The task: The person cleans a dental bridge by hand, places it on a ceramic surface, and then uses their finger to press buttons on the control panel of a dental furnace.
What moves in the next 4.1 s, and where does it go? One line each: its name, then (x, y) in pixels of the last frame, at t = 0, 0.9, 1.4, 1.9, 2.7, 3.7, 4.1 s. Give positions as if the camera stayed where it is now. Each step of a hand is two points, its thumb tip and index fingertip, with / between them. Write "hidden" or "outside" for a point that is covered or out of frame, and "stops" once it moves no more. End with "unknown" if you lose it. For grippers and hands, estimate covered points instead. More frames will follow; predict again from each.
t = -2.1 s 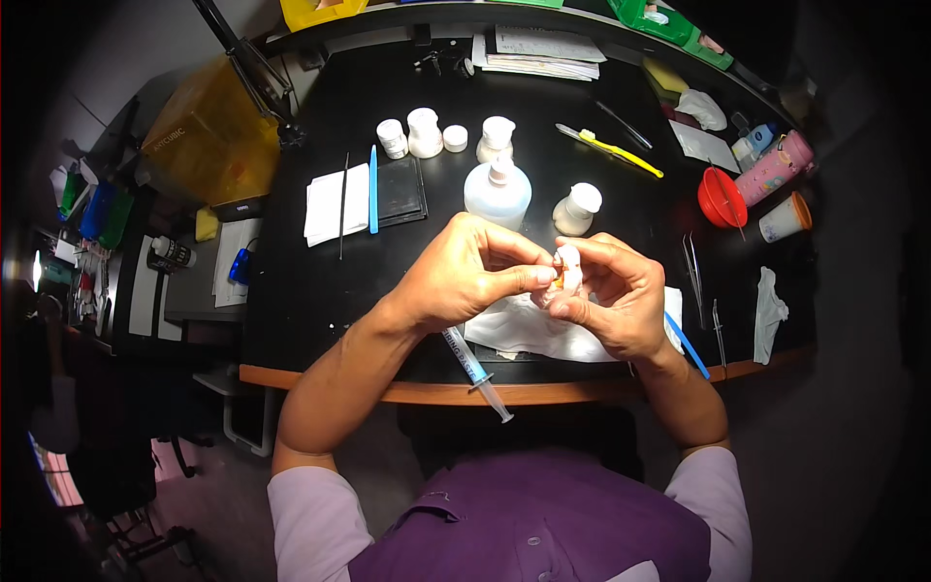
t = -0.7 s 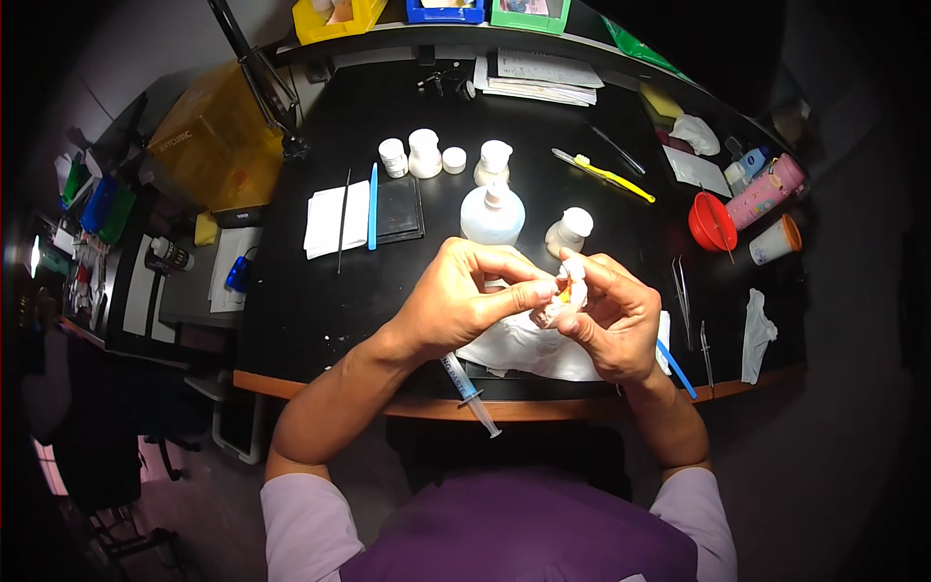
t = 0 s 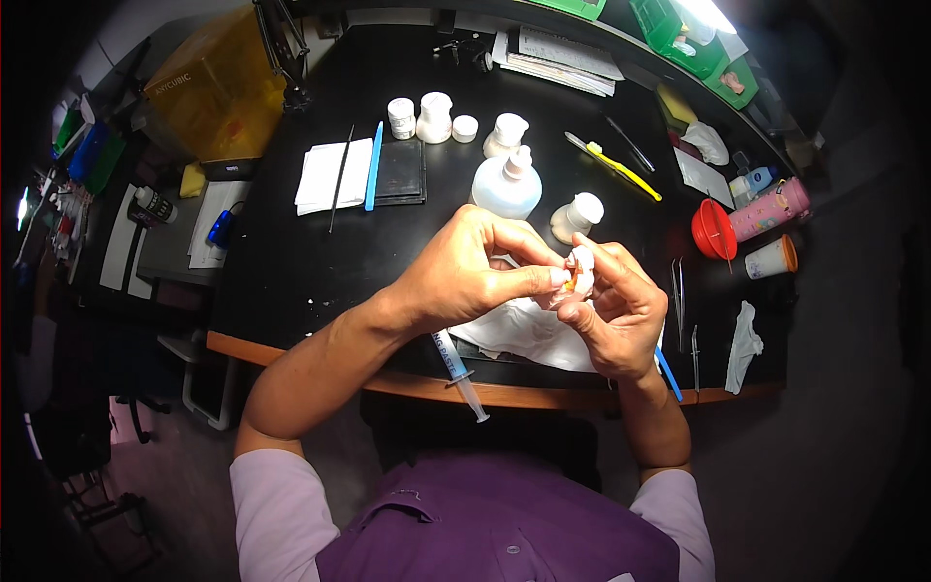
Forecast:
dental model with orange patch: (576, 276) (572, 280) (584, 288) (486, 157) outside outside outside
left hand: (556, 285)/(564, 277) (556, 284)/(559, 275) (557, 301)/(575, 274) (434, 211)/(474, 131) (274, 96)/(292, 85) (353, 116)/(349, 118) (360, 116)/(354, 121)
right hand: (553, 313)/(575, 235) (545, 313)/(567, 241) (549, 317)/(587, 255) (446, 195)/(474, 124) outside outside outside

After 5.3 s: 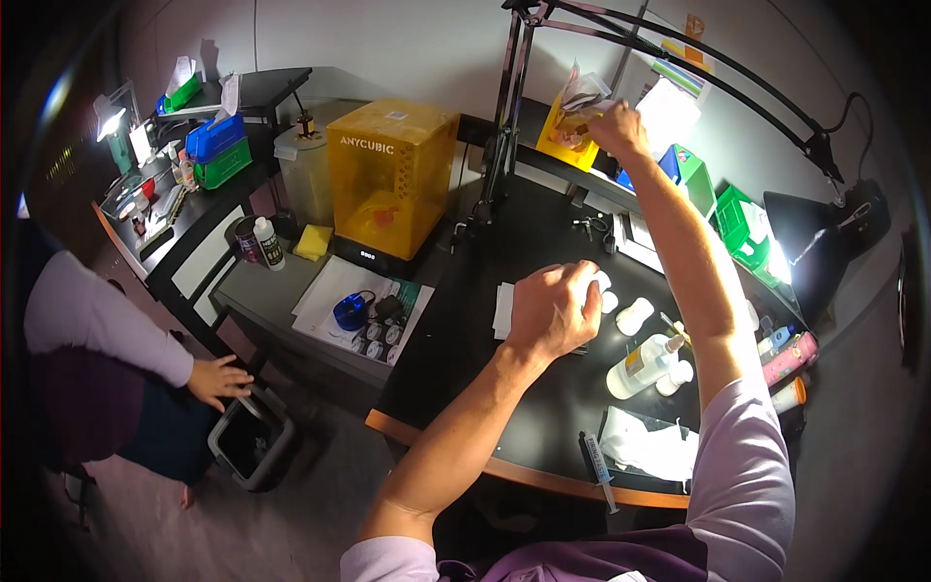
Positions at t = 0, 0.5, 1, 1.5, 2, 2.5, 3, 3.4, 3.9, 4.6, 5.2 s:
dental model with orange patch: (573, 132) (572, 135) (597, 139) (582, 138) (572, 138) stops
white dental arch model: hidden hidden hidden hidden hidden (647, 173) (634, 171) (639, 167) (677, 169) (662, 343) (654, 373)
left hand: (594, 284)/(597, 277) (602, 286)/(601, 285) (603, 293)/(599, 291) (599, 300)/(597, 294) (583, 291)/(572, 301) (577, 288)/(555, 304) (575, 290)/(554, 307) (576, 291)/(557, 307) (590, 288)/(571, 301) (656, 359)/(654, 339) (647, 382)/(650, 375)
right hand: (597, 122)/(604, 118) (568, 141)/(571, 137) (565, 146)/(579, 139) (574, 149)/(575, 142) (656, 177)/(648, 170) (682, 187)/(670, 179) (636, 174)/(636, 167) (645, 166)/(641, 157) (679, 172)/(673, 168) (675, 343)/(674, 326) (687, 374)/(686, 373)

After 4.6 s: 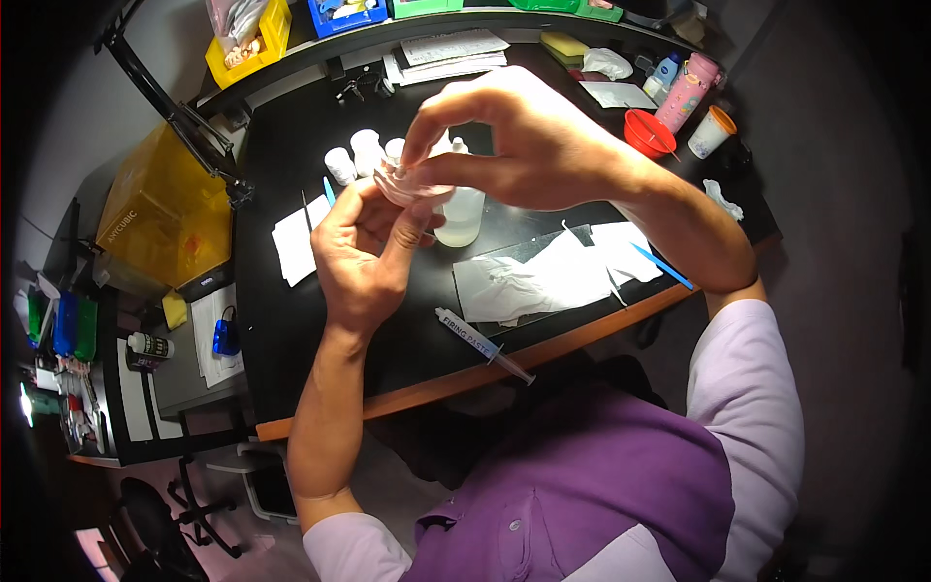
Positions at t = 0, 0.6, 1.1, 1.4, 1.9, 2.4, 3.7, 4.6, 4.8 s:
white dental arch model: (409, 182) (445, 213) (462, 228) (468, 233) (471, 235) (468, 236) (471, 252) (479, 131) (404, 15)
left hand: (423, 203)/(415, 176) (443, 230)/(450, 214) (459, 246)/(466, 229) (472, 254)/(471, 236) (470, 254)/(471, 239) (469, 259)/(458, 224) (471, 271)/(464, 226) (435, 224)/(411, 173) (407, 206)/(402, 181)
right hand: (424, 170)/(414, 149) (538, 167)/(539, 165) (507, 217)/(501, 212) (496, 237)/(489, 233) (497, 248)/(485, 236) (499, 263)/(484, 229) (511, 261)/(495, 224) (511, 147)/(504, 118) (421, 27)/(428, 11)

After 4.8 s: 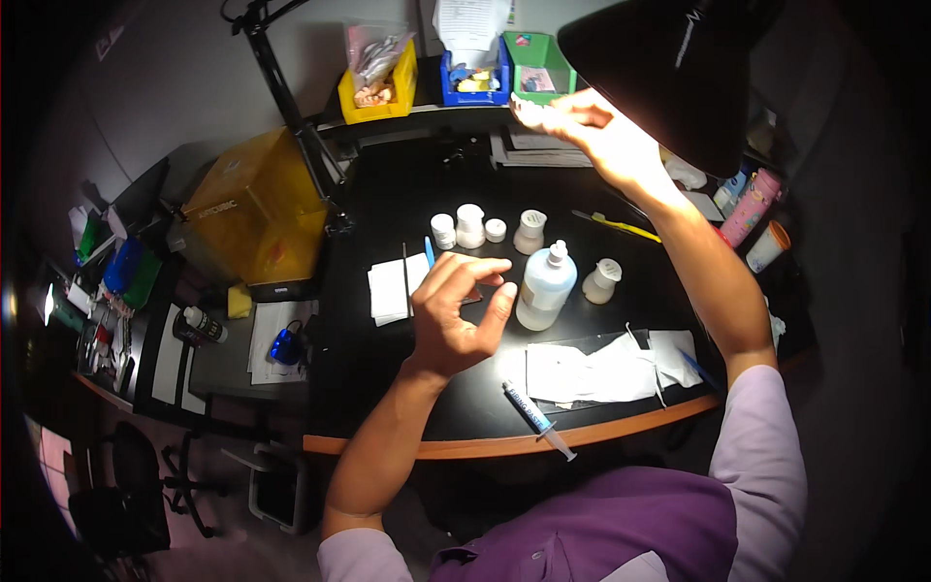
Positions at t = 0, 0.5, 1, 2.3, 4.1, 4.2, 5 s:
white dental arch model: (532, 112) (482, 69) hidden hidden hidden hidden hidden
syringe with blue label: (538, 419) (538, 419) (538, 419) hidden (519, 422) (516, 425) (412, 496)
glass slab: (591, 370) (591, 370) (591, 370) (591, 370) (594, 373) (593, 372) (476, 395)
crumpled white tissue: (591, 371) (591, 371) (591, 371) (591, 371) (587, 372) (587, 372) (461, 398)
left hand: (507, 287)/(508, 265) (508, 291)/(509, 285) (506, 279)/(490, 291) (495, 487)/(494, 497) (527, 418)/(503, 414) (520, 422)/(498, 419) (410, 490)/(391, 492)
right hand: (546, 128)/(551, 112) (480, 77)/(489, 75) (514, 120)/(520, 110) outside (623, 396)/(586, 343) (623, 395)/(586, 340) (507, 416)/(442, 338)

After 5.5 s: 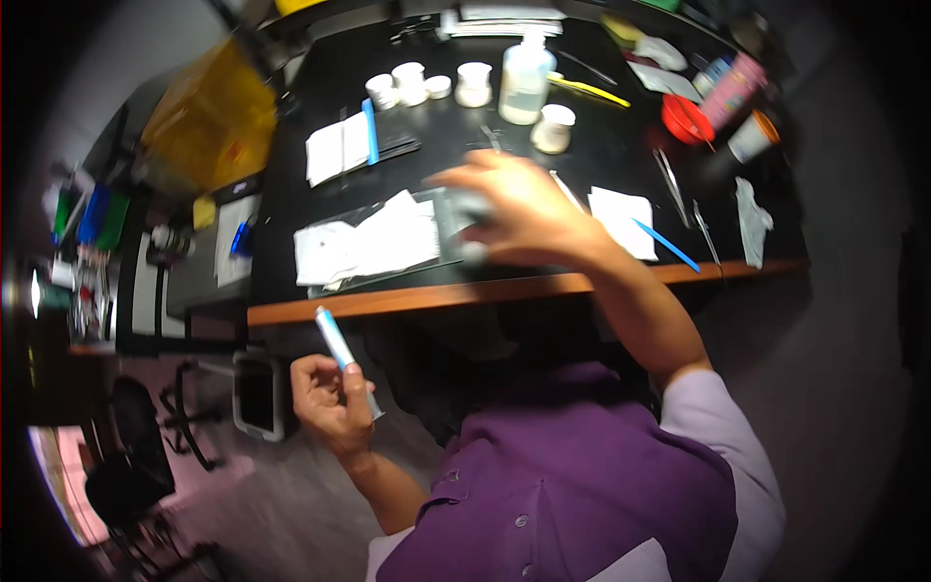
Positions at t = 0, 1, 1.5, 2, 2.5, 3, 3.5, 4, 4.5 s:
syringe with blue label: (346, 362) (350, 369) (488, 292) (513, 259) (456, 177) (457, 144) (458, 152) stops
left hand: (350, 363)/(332, 364) (354, 377)/(344, 373) (485, 306)/(484, 273) (521, 261)/(515, 245) (468, 178)/(446, 174) (488, 153)/(463, 129) (603, 270)/(609, 235) (617, 287)/(616, 230) (611, 274)/(621, 239)
right hand: (468, 236)/(438, 183) (427, 242)/(428, 234) (718, 235)/(719, 232) (668, 229)/(669, 219) (643, 260)/(643, 254) (708, 259)/(710, 251) (703, 252)/(710, 244) (752, 229)/(765, 218) (664, 257)/(667, 243)

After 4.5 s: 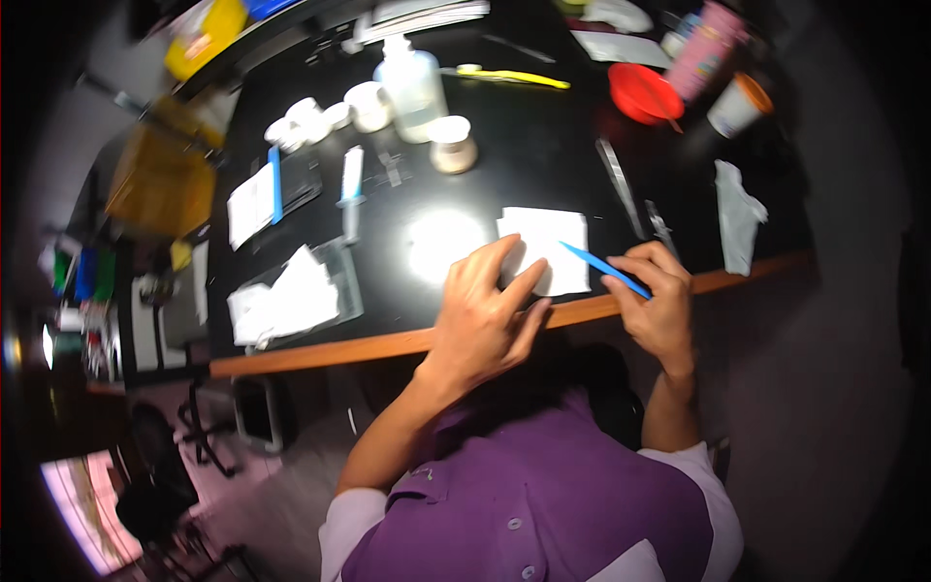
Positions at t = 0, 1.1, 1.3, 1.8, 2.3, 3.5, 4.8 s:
folded white tissue: (544, 250) (241, 308) (233, 306) (234, 313) (239, 319) (298, 284) (298, 284)
blue plastic spatula: (605, 269) (416, 249) (378, 239) (374, 233) hidden (390, 244) (371, 242)
left hand: (540, 306)/(549, 267) (239, 339)/(233, 330) (241, 341)/(234, 330) (241, 349)/(234, 338) (242, 352)/(233, 342) (278, 336)/(223, 295) (265, 332)/(223, 291)
right hand: (615, 278)/(618, 262) (430, 280)/(434, 276) (385, 270)/(391, 265) (367, 269)/(367, 261) (323, 281)/(320, 277) (394, 292)/(382, 264) (361, 285)/(360, 280)

